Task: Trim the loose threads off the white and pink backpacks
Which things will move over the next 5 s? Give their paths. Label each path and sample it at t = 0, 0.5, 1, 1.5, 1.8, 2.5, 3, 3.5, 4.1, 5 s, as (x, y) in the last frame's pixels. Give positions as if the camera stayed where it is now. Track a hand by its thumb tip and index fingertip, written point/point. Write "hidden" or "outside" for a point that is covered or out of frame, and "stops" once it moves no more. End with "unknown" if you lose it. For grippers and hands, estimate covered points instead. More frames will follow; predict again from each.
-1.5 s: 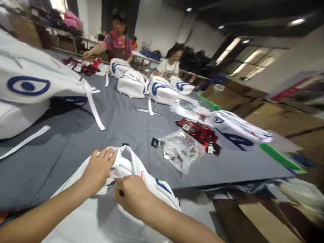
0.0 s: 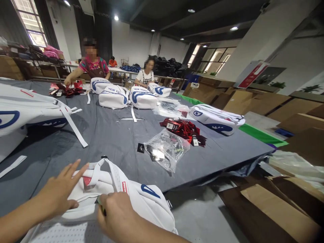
white backpack with blue shark design: (109, 209) (107, 213) (108, 221) (106, 216) (107, 214) (108, 209) (99, 223) (100, 221) (103, 218) (107, 211)
green pen-shaped tool: (102, 208) (85, 209) (92, 201) (91, 204) (84, 203) (87, 198) (80, 206) (86, 202) (90, 200) (89, 201)
left hand: (73, 200)/(87, 166) (68, 200)/(83, 165) (71, 196)/(88, 163) (69, 198)/(89, 164) (70, 197)/(90, 163) (67, 195)/(89, 164) stops
right hand: (100, 209)/(103, 211) (83, 209)/(83, 209) (86, 207)/(80, 206) (87, 205)/(84, 199) (80, 205)/(76, 201) (79, 205)/(73, 201) (80, 209)/(79, 214) (81, 207)/(75, 209) (85, 209)/(76, 203) (84, 203)/(78, 199)

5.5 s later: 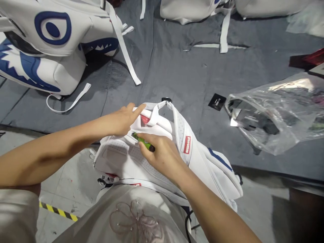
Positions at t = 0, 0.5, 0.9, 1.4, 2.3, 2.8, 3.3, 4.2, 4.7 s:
white backpack with blue shark design: (163, 157) (163, 157) (162, 159) (153, 160) (153, 149) (149, 157) (148, 160) (149, 165) (147, 164)
green pen-shaped tool: (144, 142) (140, 141) (145, 143) (181, 130) (230, 112) (251, 124) (260, 133) (195, 134) (154, 134)
small black card: (217, 102) (217, 102) (217, 102) (217, 102) (211, 97) (208, 108) (201, 120) stops
left hand: (126, 128)/(144, 107) (125, 128)/(144, 107) (126, 128)/(144, 107) (126, 126)/(141, 107) (125, 127)/(140, 107) (127, 128)/(142, 108) (124, 129)/(142, 107) (113, 131)/(117, 114) (121, 142)/(113, 116)

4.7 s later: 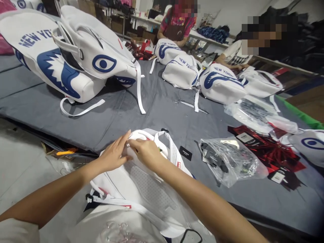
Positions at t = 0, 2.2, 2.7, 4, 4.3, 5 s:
white backpack with blue shark design: (144, 182) (191, 100) stops
white backpack with blue shark design: (97, 47) (97, 47) (105, 66) (145, 171) (137, 158) (142, 161)
green pen-shaped tool: (162, 154) hidden hidden hidden (215, 210) (192, 196)
left hand: (130, 156)/(129, 131) (163, 86)/(166, 79) (111, 70)/(109, 68) (134, 203)/(138, 182) (135, 203)/(148, 192) unknown

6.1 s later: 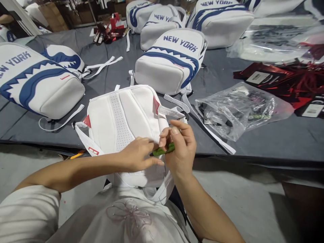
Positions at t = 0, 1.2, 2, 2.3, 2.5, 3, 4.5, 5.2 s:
white backpack with blue shark design: (127, 132) (121, 127) (122, 126) (121, 126) (122, 127) (123, 131) (124, 166) (126, 149)
green pen-shaped tool: (163, 150) (173, 140) (172, 137) (170, 135) (170, 136) (169, 134) (146, 163) (144, 141)
left hand: (163, 160)/(158, 153) (149, 133)/(147, 135) (149, 133)/(148, 134) (149, 132)/(147, 133) (149, 133)/(148, 133) (149, 132)/(148, 131) (133, 134)/(138, 104) (135, 129)/(143, 109)
right hand: (171, 129)/(170, 124) (159, 133)/(160, 135) (157, 131)/(159, 134) (156, 131)/(158, 134) (157, 130)/(158, 134) (155, 130)/(157, 134) (135, 157)/(129, 149) (134, 146)/(132, 139)

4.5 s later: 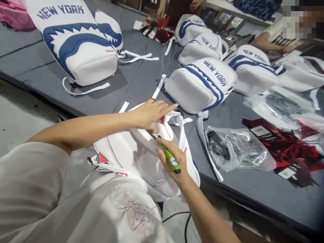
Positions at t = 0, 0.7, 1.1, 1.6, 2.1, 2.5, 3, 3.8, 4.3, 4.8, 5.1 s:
white backpack with blue shark design: (147, 152) (151, 142) (149, 143) (151, 141) (152, 141) (154, 141) (158, 141) (162, 145) (165, 145) (164, 142) (154, 143)
green pen-shaped tool: (170, 157) (170, 138) (168, 142) (173, 140) (169, 137) (172, 140) (173, 139) (161, 133) (154, 130) (166, 135) (181, 138)
left hand: (155, 128)/(177, 105) (157, 125)/(176, 111) (161, 125)/(182, 115) (159, 127)/(181, 112) (158, 127)/(179, 111) (158, 127)/(179, 111) (157, 125)/(176, 106) (143, 119)/(164, 100) (139, 114)/(159, 101) (147, 118)/(167, 100) (156, 126)/(182, 111)
right hand: (159, 148)/(156, 139) (160, 139)/(157, 133) (162, 140)/(156, 134) (166, 138)/(160, 133) (164, 138)/(161, 134) (166, 138)/(163, 133) (167, 137)/(163, 132) (157, 132)/(155, 125) (150, 130)/(147, 123) (161, 133)/(160, 128) (172, 137)/(174, 127)

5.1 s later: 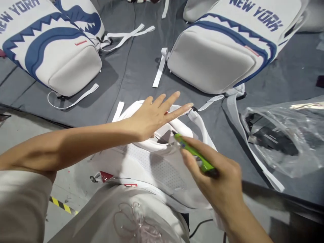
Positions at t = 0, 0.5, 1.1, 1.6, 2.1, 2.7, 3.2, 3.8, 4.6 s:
white backpack with blue shark design: (157, 159) (159, 155) (161, 154) (168, 156) (168, 163) (171, 163) (144, 154) (144, 159) (145, 160)
green pen-shaped tool: (195, 155) (180, 109) (179, 113) (180, 113) (172, 102) (173, 103) (211, 109) (266, 144) (266, 136)
left hand: (159, 132)/(192, 105) (160, 130)/(180, 100) (153, 127)/(177, 104) (139, 125)/(164, 100) (136, 123)/(162, 99) (130, 120)/(161, 102) (131, 118)/(155, 102) stops
right hand: (181, 152)/(181, 139) (158, 127)/(173, 103) (167, 129)/(173, 107) (165, 130)/(174, 108) (148, 125)/(165, 101) (150, 125)/(165, 101) (205, 118)/(205, 98) (265, 147)/(267, 144) (279, 147)/(267, 144)

